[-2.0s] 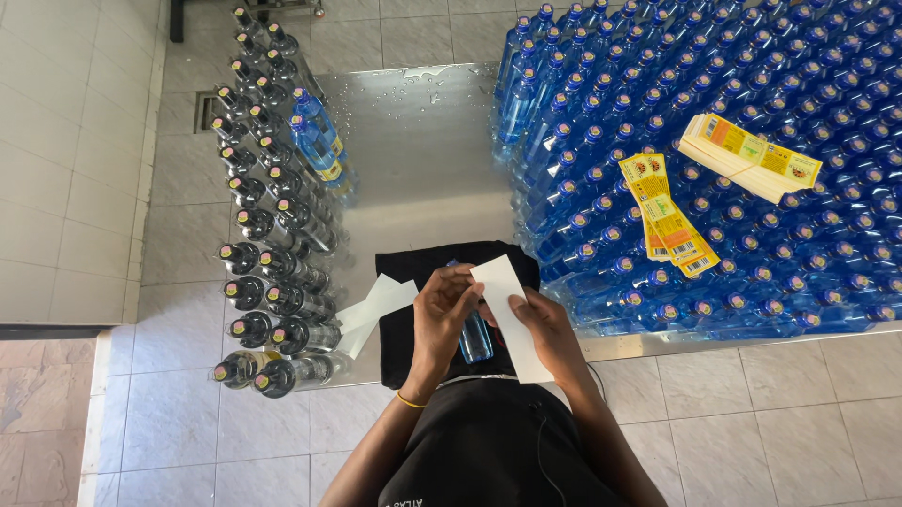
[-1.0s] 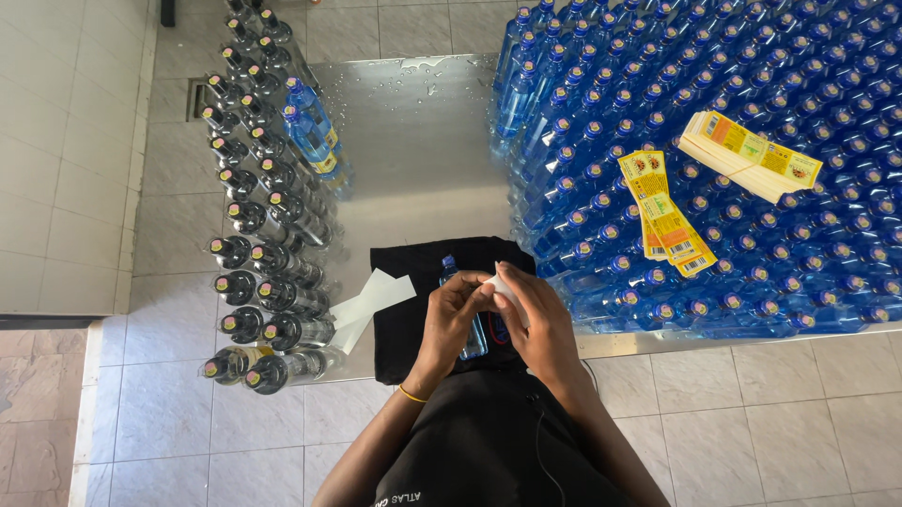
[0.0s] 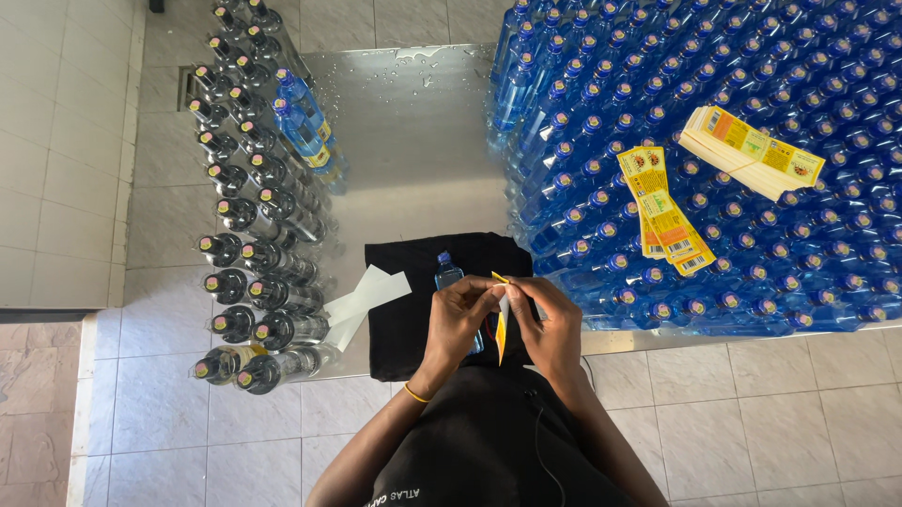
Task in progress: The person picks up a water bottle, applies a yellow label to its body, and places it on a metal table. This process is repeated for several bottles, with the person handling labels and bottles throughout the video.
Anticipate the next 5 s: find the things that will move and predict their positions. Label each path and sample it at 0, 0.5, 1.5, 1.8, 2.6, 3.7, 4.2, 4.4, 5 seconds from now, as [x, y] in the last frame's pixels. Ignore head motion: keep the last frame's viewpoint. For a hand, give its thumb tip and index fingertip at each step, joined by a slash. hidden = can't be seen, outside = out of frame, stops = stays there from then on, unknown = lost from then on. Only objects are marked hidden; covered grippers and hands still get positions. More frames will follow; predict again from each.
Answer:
yellow label: [502, 313] [499, 283] [478, 287] [462, 301] [500, 267] [463, 323] [465, 333] stops
white label backing strip: [500, 310] [490, 282] [476, 294] [458, 305] [362, 299] [360, 309] stops
left hand: [504, 287]/[506, 286] [472, 277]/[476, 273] [452, 302]/[467, 292] [461, 312]/[457, 290] [331, 328]/[338, 327] [452, 321]/[451, 328] [455, 329]/[452, 345] stops
right hand: [508, 289]/[503, 280] [523, 294]/[519, 299] [497, 290]/[491, 280] [469, 299]/[458, 289] [527, 270]/[523, 262] [487, 319]/[483, 317] [473, 328]/[482, 327] stops

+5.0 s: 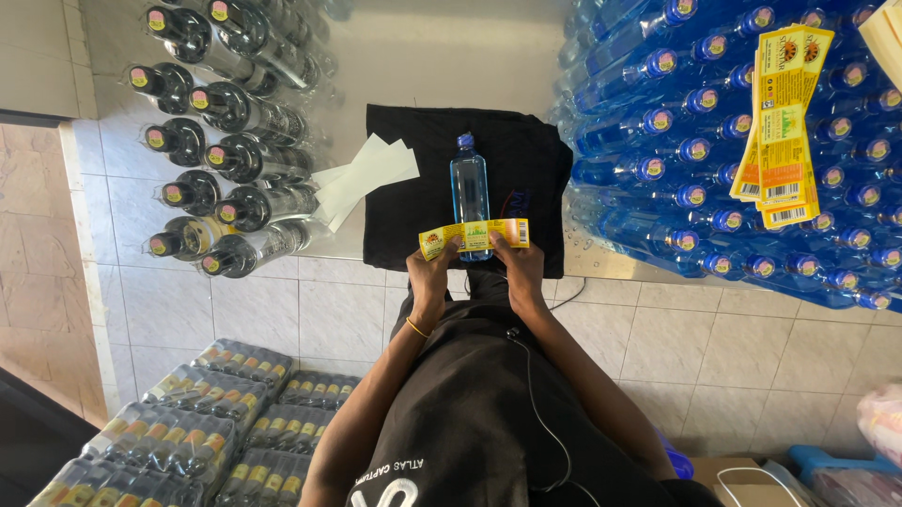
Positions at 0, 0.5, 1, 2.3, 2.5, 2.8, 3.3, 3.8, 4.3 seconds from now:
blue water bottle: [469, 197] [469, 197] [469, 197] [464, 237] [466, 231] [457, 204] [435, 177] [468, 178] [444, 168]
yellow label: [475, 237] [475, 235] [475, 236] [494, 305] [491, 299] [470, 271] [468, 221] [479, 237] [465, 232]
left hand: [465, 234]/[458, 246] [465, 234]/[457, 247] [465, 235]/[458, 248] [453, 175]/[461, 157] [470, 171]/[464, 163] [458, 145]/[447, 143] [411, 100]/[404, 107] [403, 112]/[429, 88] [406, 143]/[449, 143]
right hand: [487, 232]/[494, 230] [487, 232]/[494, 229] [484, 231]/[494, 228] [509, 215]/[534, 165] [504, 209]/[507, 160] [469, 209]/[490, 154] [445, 232]/[497, 174] [490, 266]/[496, 199] [438, 270]/[480, 175]

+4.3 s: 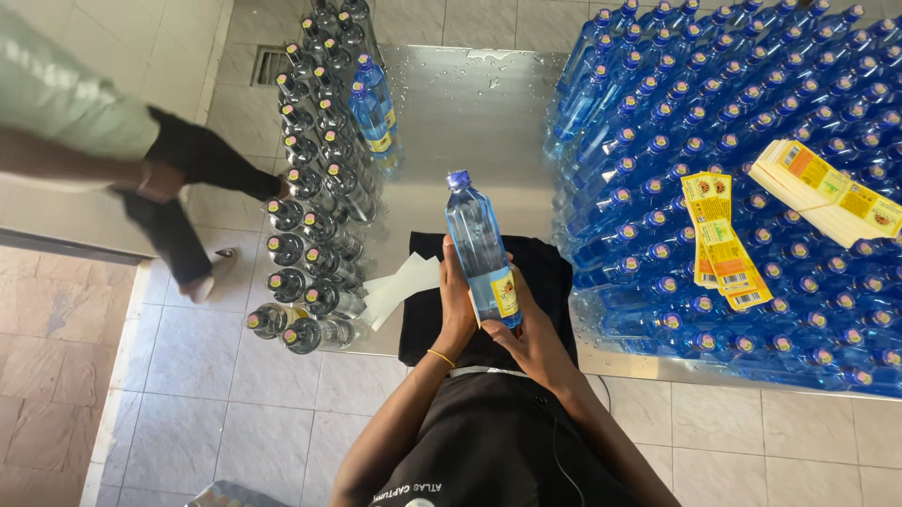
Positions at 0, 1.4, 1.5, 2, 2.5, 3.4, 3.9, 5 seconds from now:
blue water bottle: [481, 253] [466, 231] [435, 197] [375, 142] stops
blue water bottle: hidden hidden hidden hidden hidden [595, 270] [483, 312] [477, 301]
yellow label: [498, 294] [448, 245] [424, 213] [379, 164] stops
yellow label: hidden hidden hidden hidden hidden [733, 228] [658, 257] [512, 286]
left hand: [456, 234]/[482, 241] [446, 325]/[426, 254] [439, 333]/[423, 270] [432, 344]/[428, 293] [508, 321]/[516, 291] [604, 282]/[584, 251] [496, 281]/[476, 265] [488, 265]/[495, 262]
right hand: [478, 321]/[506, 256] [436, 263]/[448, 232] [417, 226]/[428, 201] [368, 176]/[389, 147] [606, 289]/[609, 273] [749, 254]/[756, 254] [677, 294]/[681, 290] [515, 295]/[532, 264]

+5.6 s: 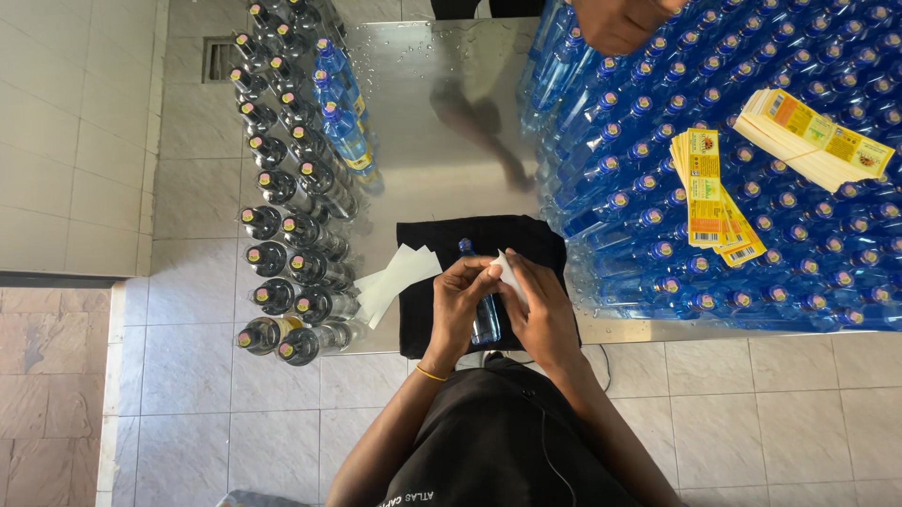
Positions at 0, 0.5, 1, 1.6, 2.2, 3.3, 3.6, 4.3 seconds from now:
yellow label: [510, 279] [508, 280] [538, 259] [516, 292] [517, 308] [505, 294] [514, 276] [514, 309]
white label backing strip: [510, 279] [509, 281] [539, 260] [515, 293] [516, 310] [501, 299] [509, 281] [506, 299]
left hand: [500, 265]/[501, 261] [497, 264]/[502, 266] [499, 301]/[489, 279] [498, 289]/[496, 285] [509, 293]/[510, 286] [500, 279]/[480, 259] [506, 302]/[522, 295] [503, 290]/[514, 292]
right hand: [498, 284]/[505, 254] [502, 290]/[505, 255] [575, 242]/[597, 233] [498, 301]/[503, 269] [518, 292]/[517, 280] [535, 282]/[529, 284] [536, 282]/[529, 282] [517, 292]/[509, 291]

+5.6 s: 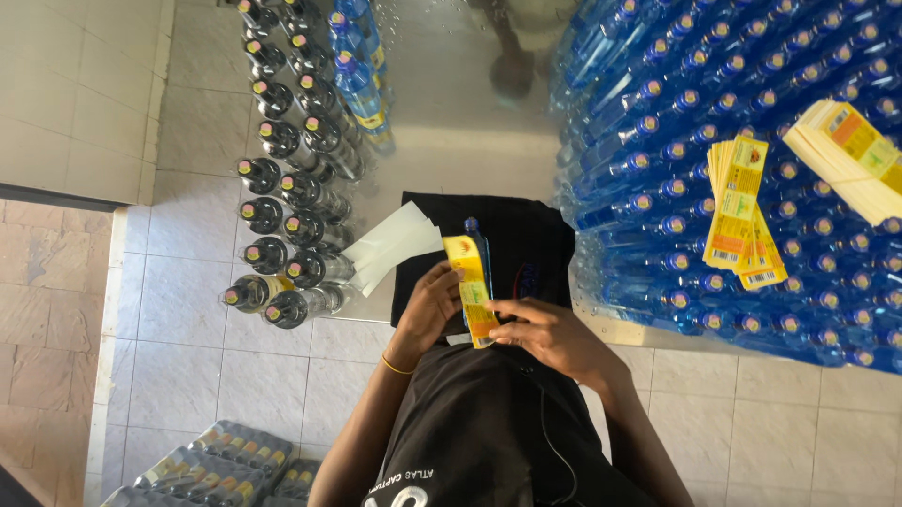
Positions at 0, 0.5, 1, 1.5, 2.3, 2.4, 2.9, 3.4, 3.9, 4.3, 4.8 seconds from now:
blue water bottle: [479, 270] [479, 270] [479, 270] [479, 270] [479, 270] [479, 270] [479, 270] [477, 270] [466, 300] [503, 283] [474, 266]
yellow label: [471, 290] [468, 287] [481, 305] [479, 307] [480, 308] [480, 308] [478, 308] [478, 300] [485, 351] [522, 324] [508, 286]
left hand: [458, 273]/[468, 265] [449, 281]/[447, 275] [463, 300]/[457, 304] [465, 299]/[461, 308] [463, 301]/[460, 310] [463, 301]/[460, 310] [465, 300]/[460, 308] [467, 297]/[462, 305] [413, 280]/[455, 236] [522, 258]/[509, 223] [456, 220]/[440, 211]
right hand: [499, 341]/[493, 339] [550, 301]/[542, 274] [503, 297]/[504, 296] [499, 299]/[504, 300] [499, 300]/[503, 301] [499, 300]/[502, 301] [495, 300]/[500, 301] [485, 306]/[519, 289] [522, 353]/[518, 288] [544, 288]/[549, 240] [498, 306]/[524, 260]

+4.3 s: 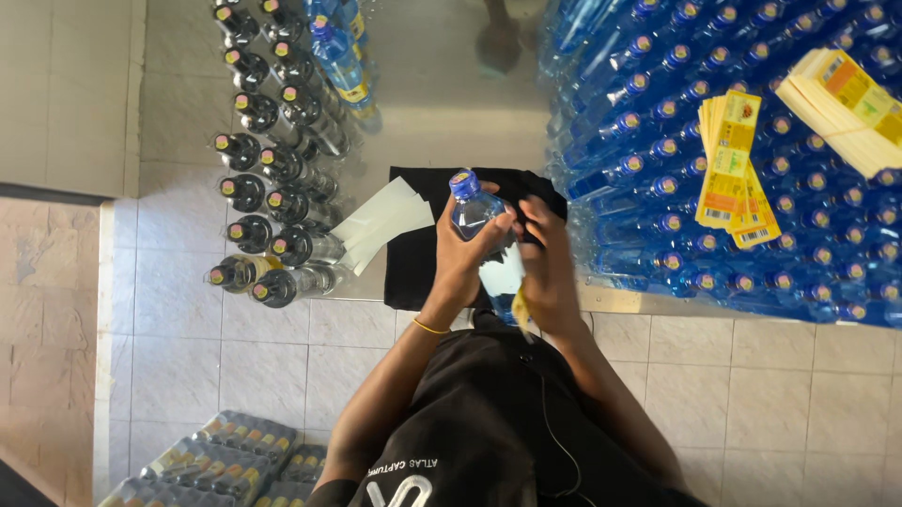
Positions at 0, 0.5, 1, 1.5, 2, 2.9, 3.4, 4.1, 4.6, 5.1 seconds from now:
blue water bottle: [489, 246] [460, 234] [486, 238] [455, 225] [488, 256] [355, 103] stops
blue water bottle: hidden hidden hidden hidden hidden hidden hidden [596, 181] [470, 234] [477, 252]
yellow label: [513, 293] [498, 257] [519, 280] [474, 274] [481, 304] [400, 179] [363, 121] stops
yellow label: hidden hidden hidden hidden hidden hidden hidden [748, 138] [752, 165] [535, 247]
left hand: [507, 219]/[492, 186] [437, 185]/[422, 179] [413, 221]/[438, 185] [423, 218]/[435, 184] [465, 233]/[465, 188] [376, 438]/[425, 422] [543, 486]/[585, 488] [611, 187]/[590, 154] [478, 201]/[450, 199] [470, 229]/[448, 214]
right hand: [531, 249]/[535, 203] [487, 273]/[511, 225] [519, 327]/[510, 261] [467, 307]/[477, 249] [488, 239]/[511, 184] [324, 117]/[347, 70] [558, 207]/[567, 186] [728, 182]/[762, 172] [757, 214]/[757, 204] [555, 282]/[558, 259]

